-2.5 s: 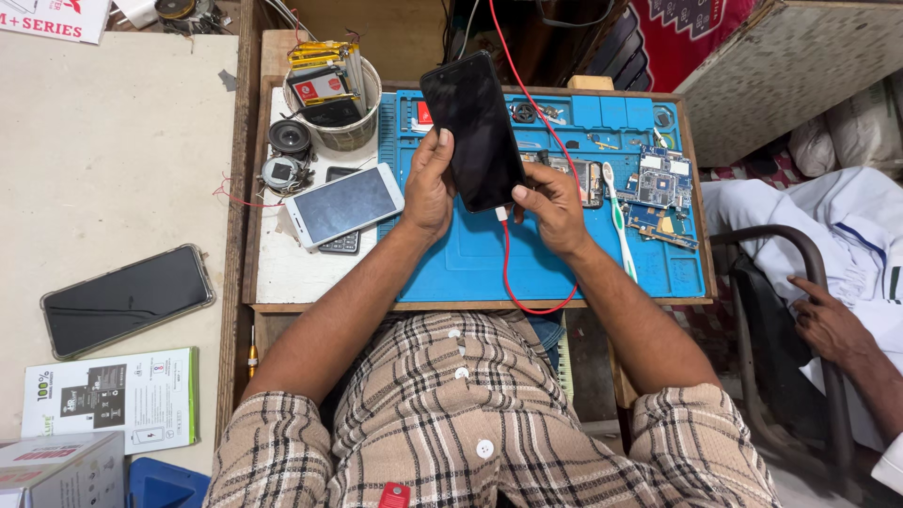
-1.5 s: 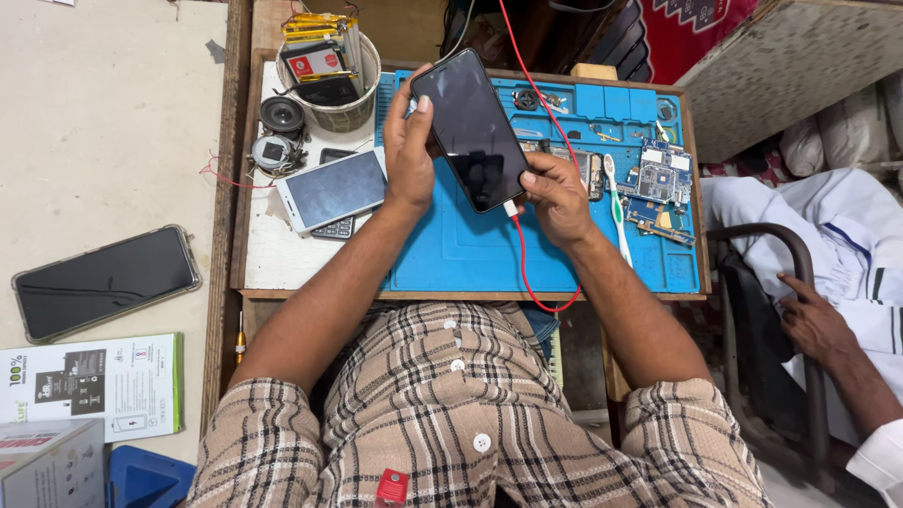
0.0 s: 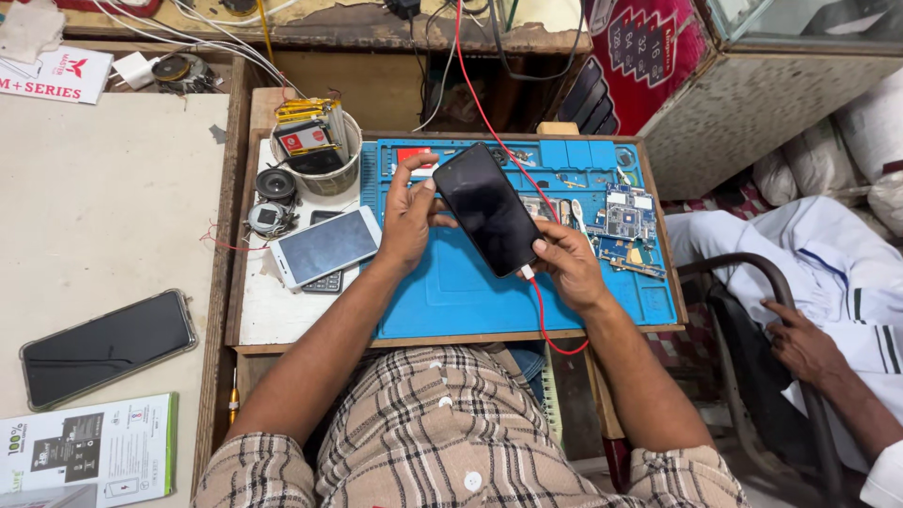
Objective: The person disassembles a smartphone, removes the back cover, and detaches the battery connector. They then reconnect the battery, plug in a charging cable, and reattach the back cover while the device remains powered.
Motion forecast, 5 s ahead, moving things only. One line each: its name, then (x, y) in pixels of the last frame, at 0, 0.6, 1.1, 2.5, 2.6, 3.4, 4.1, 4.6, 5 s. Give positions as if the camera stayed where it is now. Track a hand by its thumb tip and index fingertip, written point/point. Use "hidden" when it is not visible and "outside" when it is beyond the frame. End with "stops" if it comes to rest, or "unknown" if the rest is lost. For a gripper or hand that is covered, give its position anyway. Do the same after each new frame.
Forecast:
black smartphone: (487, 209) (441, 211) (440, 206) (443, 203) (441, 208) (450, 219) (435, 226) stops
red charging cable: (543, 198) (553, 221) (545, 208) (545, 211) (539, 204) (543, 198) (544, 214) stops
left hand: (429, 182)/(432, 158) (461, 206)/(419, 163) (453, 216)/(394, 155) (450, 198)/(395, 153) (455, 203)/(396, 152) (486, 240)/(403, 156) (444, 245)/(435, 187) (439, 252)/(464, 212) (436, 250)/(451, 198)
right hand: (537, 243)/(519, 224) (474, 283)/(482, 251) (489, 262)/(483, 261) (508, 260)/(503, 251) (498, 275)/(495, 246) (494, 274)/(487, 243) (480, 278)/(472, 245) (485, 280)/(472, 245) (487, 280)/(467, 244)

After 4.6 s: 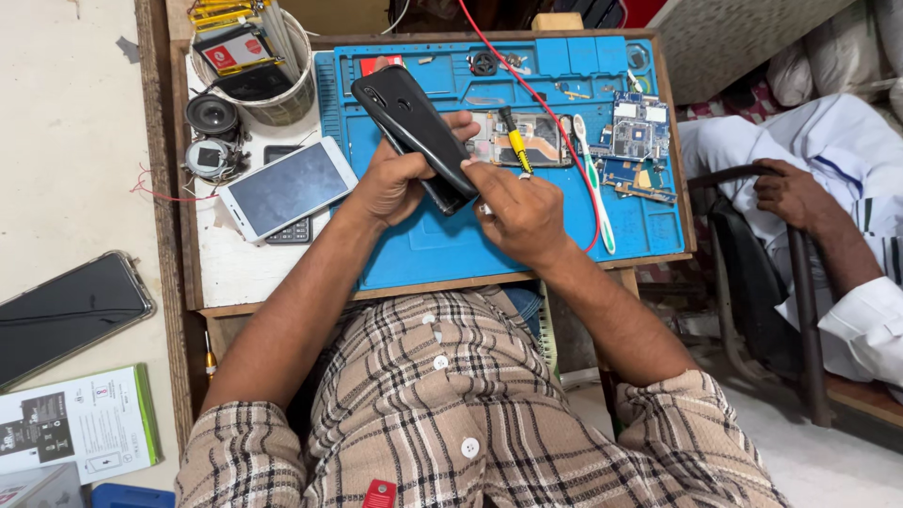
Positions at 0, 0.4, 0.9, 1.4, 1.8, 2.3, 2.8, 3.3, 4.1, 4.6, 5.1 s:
black smartphone: (416, 144) (417, 142) (410, 143) (418, 147) (436, 189) (446, 166) (444, 164) (446, 168) (448, 188) (448, 198) (449, 207)
black protective phone case: (418, 134) (421, 132) (414, 135) (424, 138) (445, 129) (545, 88) (545, 91) (539, 101) stops
black phone back cover: hidden hidden hidden hidden (444, 207) (446, 166) (444, 164) (446, 168) (450, 190) (450, 200) (449, 209)
red charging cable: (556, 124) (550, 120) (568, 135) (560, 133) (561, 125) (579, 172) (575, 168) (561, 240) (592, 175) (596, 173) (581, 154)
left hand: (429, 172)/(457, 120) (425, 170)/(440, 103) (422, 172)/(451, 124) (424, 170)/(464, 133) (436, 191)/(474, 157) (435, 196)/(490, 152) (441, 189)/(483, 143) (446, 164)/(473, 147) (447, 168)/(481, 129) (453, 183)/(487, 130) (411, 131)/(496, 177)
right hand: (484, 203)/(468, 163) (487, 203)/(462, 161) (486, 205)/(460, 172) (496, 204)/(469, 175) (508, 184)/(493, 161) (611, 116)/(614, 98) (595, 123)/(600, 97) (564, 147)/(564, 135) (460, 231)/(459, 193) (469, 231)/(467, 203) (503, 193)/(515, 173)

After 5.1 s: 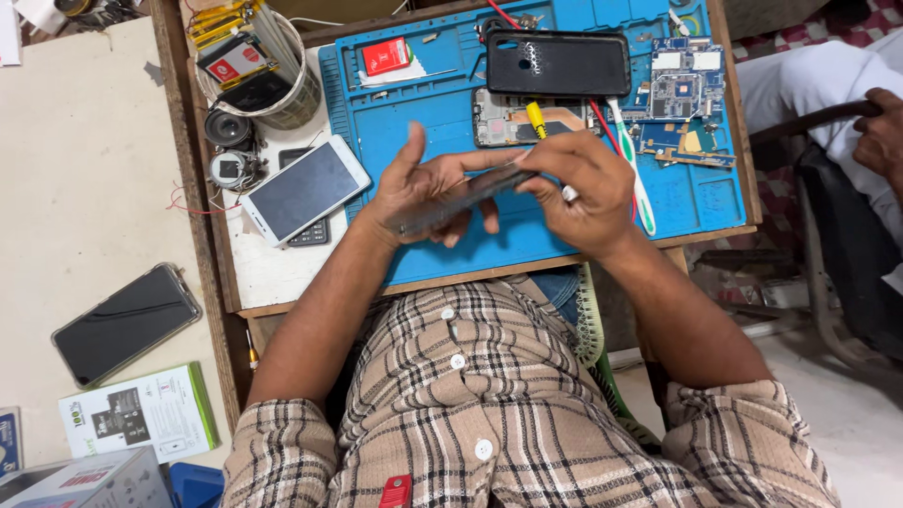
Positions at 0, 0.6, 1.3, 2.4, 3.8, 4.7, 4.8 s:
black smartphone: (459, 200) (480, 120) (446, 125) (452, 133) (523, 179) (493, 108) (488, 112)
red charging cable: (604, 127) (601, 110) (605, 144) (610, 154) (609, 115) (601, 121) (601, 125)
left hand: (409, 121)/(511, 159) (425, 118)/(444, 154) (490, 151)/(418, 72) (481, 159)/(419, 87) (499, 224)/(526, 114) (453, 147)/(335, 43) (474, 150)/(368, 77)
right hand: (515, 180)/(528, 156) (542, 145)/(537, 139) (500, 191)/(492, 168) (508, 184)/(499, 161) (581, 169)/(557, 129) (538, 157)/(532, 131) (528, 160)/(524, 134)

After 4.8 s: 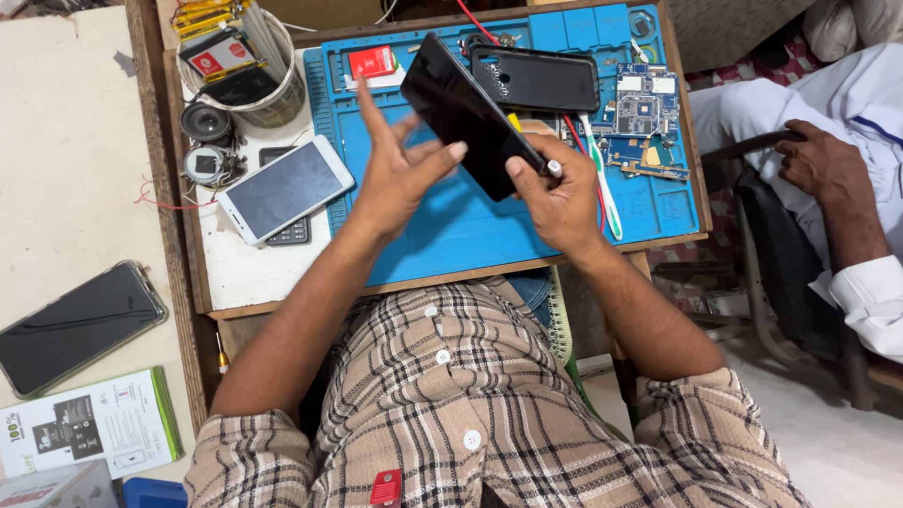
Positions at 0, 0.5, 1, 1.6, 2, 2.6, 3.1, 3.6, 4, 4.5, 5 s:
black smartphone: (470, 116) (438, 135) (430, 137) (430, 135) (476, 151) (501, 167) (507, 171) (449, 152) (414, 146) (424, 152) (428, 157)
black phone back cover: hidden hidden hidden hidden hidden hidden (518, 170) (494, 168) (494, 162) (496, 160) (503, 159)
red charging cable: (574, 133) (573, 144) (576, 150) (571, 153) (565, 157) (587, 237) (586, 237) (575, 236) (566, 224) stops
left hand: (456, 151)/(353, 77) (476, 162)/(376, 65) (476, 169)/(371, 67) (470, 169)/(367, 60) (488, 206)/(432, 66) (496, 229)/(474, 96) (484, 232)/(483, 101) (455, 197)/(430, 78) (409, 158)/(448, 107) (411, 170)/(457, 110) (412, 172)/(460, 127)
right hand: (506, 163)/(502, 139) (505, 194)/(485, 165) (496, 202)/(479, 173) (491, 191)/(476, 152) (528, 146)/(516, 108) (550, 150)/(533, 127) (559, 155)/(538, 131) (540, 140)/(531, 110) (542, 126)/(531, 104) (544, 124)/(535, 104) (548, 116)/(543, 102)

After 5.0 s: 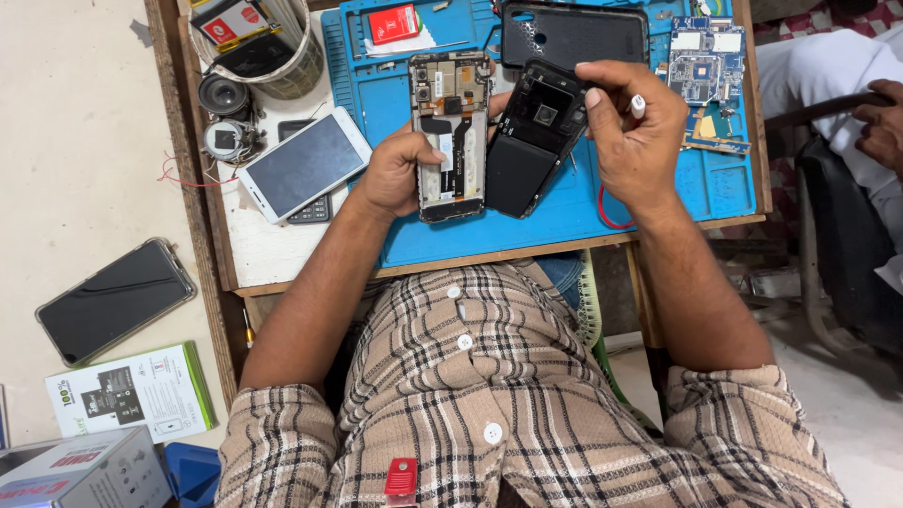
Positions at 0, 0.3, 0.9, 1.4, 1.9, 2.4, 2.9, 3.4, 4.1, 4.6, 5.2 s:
left hand: (434, 153)/(487, 101) (432, 153)/(479, 116) (431, 152)/(466, 125) (430, 156)/(469, 126) (432, 158)/(470, 123) (431, 158)/(469, 120) (434, 156)/(466, 121) (434, 151)/(472, 118) (433, 156)/(476, 129) stops
right hand: (589, 89)/(584, 73) (590, 88)/(585, 71) (596, 94)/(592, 77) (594, 98)/(590, 83) (592, 101)/(589, 83) (581, 114)/(585, 80) (553, 158)/(570, 65) (546, 167)/(554, 70) (550, 171)/(559, 76) stops

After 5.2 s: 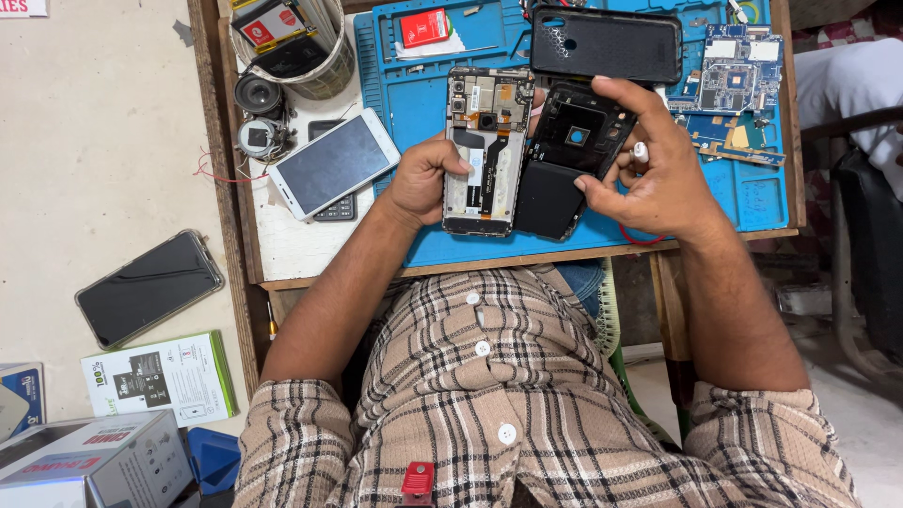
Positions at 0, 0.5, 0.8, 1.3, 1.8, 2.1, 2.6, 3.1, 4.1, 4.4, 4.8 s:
black smartphone: (487, 151) (486, 151) (486, 151) (485, 151) (485, 153) (486, 154) (490, 153) (490, 155) (487, 158) (484, 158) (479, 169)
black phone back cover: (570, 159) (572, 162) (572, 162) (572, 157) (573, 158) (573, 161) (565, 163) (562, 164) (555, 168) (556, 174) (542, 181)
red charging cable: (631, 237) (635, 238) (639, 237) (641, 237) (639, 239) (639, 240) (644, 99) (649, 109) (656, 123) (668, 139) (675, 154)
left hand: (460, 163)/(504, 134) (458, 165)/(506, 127) (459, 166)/(504, 131) (461, 166)/(502, 131) (463, 169)/(504, 134) (462, 171)/(504, 132) (470, 169)/(506, 127) (471, 171)/(509, 121) (476, 165)/(511, 126) (466, 155)/(513, 134) (486, 158)/(522, 125)
right hand: (585, 180)/(599, 86) (586, 184)/(601, 88) (585, 183)/(601, 88) (585, 181)/(599, 89) (586, 179)/(598, 89) (584, 182)/(598, 91) (577, 187)/(591, 88) (574, 185)/(589, 85) (568, 184)/(588, 79) (563, 190)/(592, 84) (552, 192)/(597, 73)

